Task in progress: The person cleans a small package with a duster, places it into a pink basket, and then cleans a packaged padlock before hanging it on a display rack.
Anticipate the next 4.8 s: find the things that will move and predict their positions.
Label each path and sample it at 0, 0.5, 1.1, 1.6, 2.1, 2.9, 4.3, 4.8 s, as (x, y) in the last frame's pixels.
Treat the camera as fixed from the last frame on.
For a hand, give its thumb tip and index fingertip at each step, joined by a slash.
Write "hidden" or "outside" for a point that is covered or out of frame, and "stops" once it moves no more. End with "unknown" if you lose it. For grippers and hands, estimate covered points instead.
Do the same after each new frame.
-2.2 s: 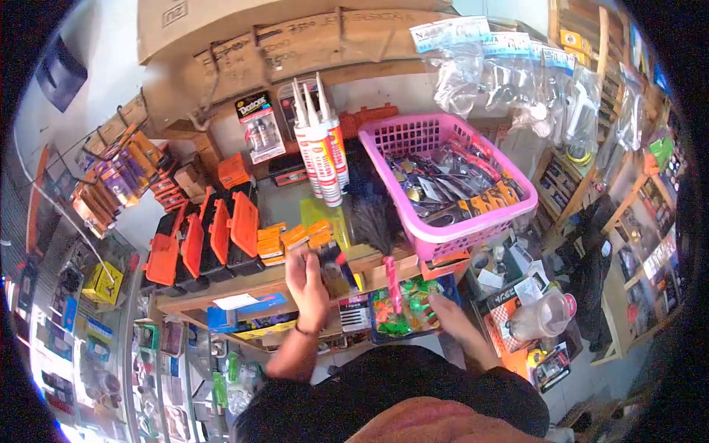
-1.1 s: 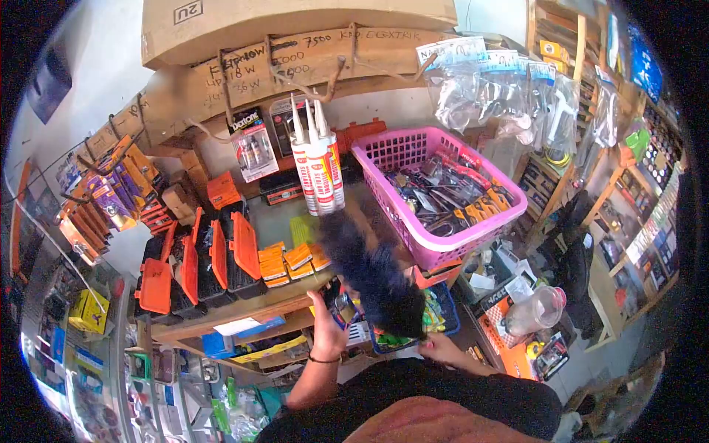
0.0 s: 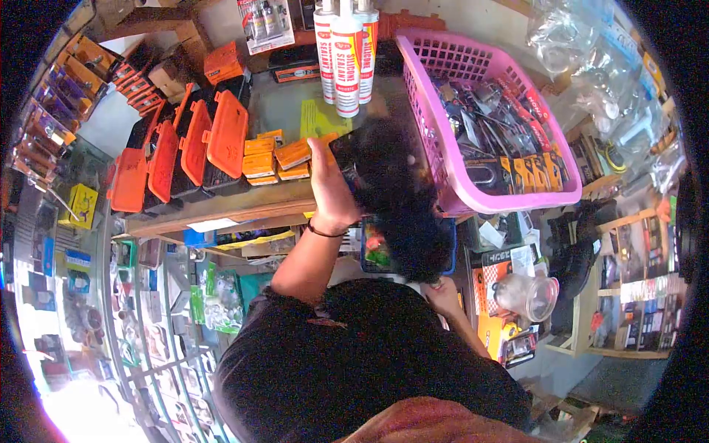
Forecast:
black feather duster with pink handle: (403, 214) (388, 217) (399, 213) (397, 207) (383, 207) (388, 224) (354, 224) (369, 200)
small black and blue carded package with white back: (352, 162) (349, 167) (345, 172) (348, 176) (336, 209) (333, 208) (291, 170) (288, 171)
right hand: (416, 289)/(426, 290) (418, 288)/(422, 283) (425, 284)/(424, 279) (430, 274)/(429, 268) (426, 281)/(423, 271) (428, 286)/(430, 276) (404, 286)/(408, 278) (399, 276)/(396, 271)

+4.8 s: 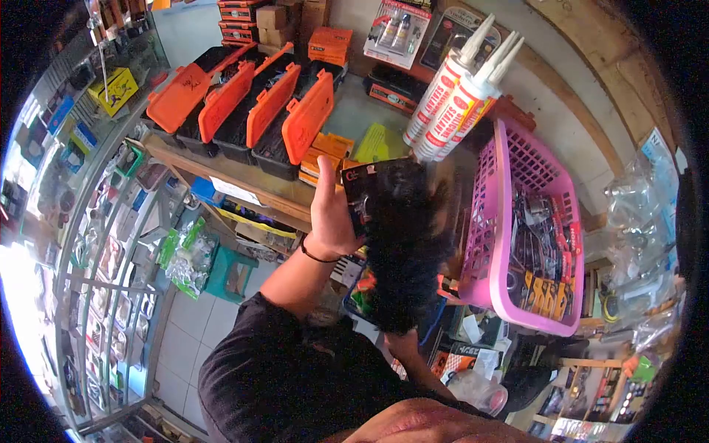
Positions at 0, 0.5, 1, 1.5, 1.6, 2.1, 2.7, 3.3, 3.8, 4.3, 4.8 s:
black feather duster with pink handle: (399, 253) (376, 255) (351, 258) (395, 241) (368, 246) (409, 227) (389, 236) (356, 255) (390, 247) (401, 255) (403, 258)
small black and blue carded package with white back: (363, 193) (364, 182) (376, 187) (393, 163) (403, 182) (370, 173) (357, 158) (365, 197) (363, 201) (360, 205) (371, 203)
left hand: (314, 154)/(410, 159) (316, 154)/(406, 161) (317, 143)/(416, 151) (336, 127)/(428, 136) (344, 127)/(446, 147) (316, 121)/(418, 124) (295, 127)/(403, 121) (299, 148)/(410, 151) (309, 149)/(407, 151) (311, 154)/(416, 160) (326, 154)/(420, 164)
right hand: (382, 331)/(381, 325) (378, 329)/(380, 323) (376, 324)/(377, 316) (382, 323)/(382, 322) (381, 325)/(382, 325) (385, 317)/(386, 317) (383, 322)/(388, 323) (380, 327)/(383, 327) (380, 335)/(382, 336) (380, 342)/(385, 339) (383, 340)/(388, 345)

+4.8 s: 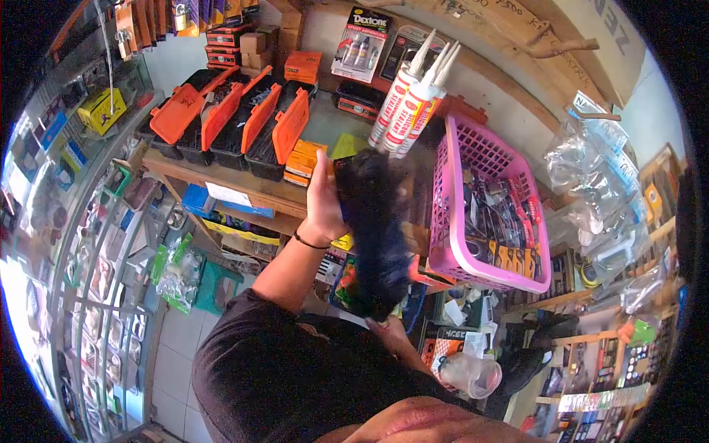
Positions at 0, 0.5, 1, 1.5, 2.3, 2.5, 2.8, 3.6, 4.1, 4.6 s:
black feather duster with pink handle: (378, 244) (379, 242) (364, 243) (358, 243) (348, 247) (360, 239) (349, 238) (383, 254) (402, 270) (389, 265)
small black and blue carded package with white back: (345, 184) (343, 188) (303, 192) (267, 199) (270, 184) (266, 193) (255, 195) (300, 213) (394, 203) (385, 206)
left hand: (308, 149)/(379, 152) (311, 153)/(372, 153) (268, 159)/(336, 153) (232, 170)/(292, 159) (249, 162)/(299, 156) (240, 164)/(294, 160) (225, 167)/(281, 158) (291, 184)/(318, 182) (396, 170)/(415, 184) (381, 168)/(415, 183)
right hand: (369, 319)/(375, 324) (370, 321)/(374, 324) (355, 323)/(365, 328) (348, 325)/(351, 323) (342, 325)/(346, 328) (343, 325)/(344, 325) (337, 322)/(340, 326) (348, 337)/(354, 341) (350, 335)/(350, 352) (347, 328)/(347, 347)

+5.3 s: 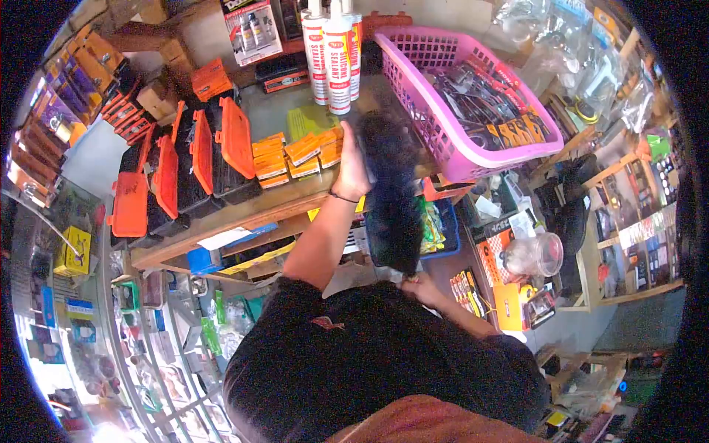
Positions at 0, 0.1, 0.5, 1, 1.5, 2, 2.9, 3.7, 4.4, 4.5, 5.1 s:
black feather duster with pink handle: (392, 202) (384, 197) (404, 177) (381, 185) (423, 174) (393, 166) (394, 185) (397, 175) (406, 171) (382, 185) (400, 173)
small black and blue carded package with white back: (364, 155) (368, 152) (380, 139) (394, 124) (378, 128) (383, 125) (390, 120) (382, 125) (376, 130) (392, 125) (373, 132)
left hand: (339, 120)/(392, 116) (338, 119)/(393, 115) (366, 90)/(393, 93) (358, 97)/(401, 99) (357, 98)/(394, 97) (357, 94)/(397, 91) (359, 97)/(395, 94) (354, 97)/(395, 97) (354, 96)/(390, 95) (357, 96)/(398, 93) (360, 99)/(398, 97)
right hand: (400, 278)/(411, 290) (406, 275)/(415, 286) (422, 259)/(418, 261) (419, 239)/(418, 252) (444, 226)/(441, 243) (420, 220)/(416, 239) (432, 236)/(432, 251) (425, 224)/(428, 243) (424, 229)/(423, 246) (421, 236)/(422, 255) (424, 230)/(426, 248)

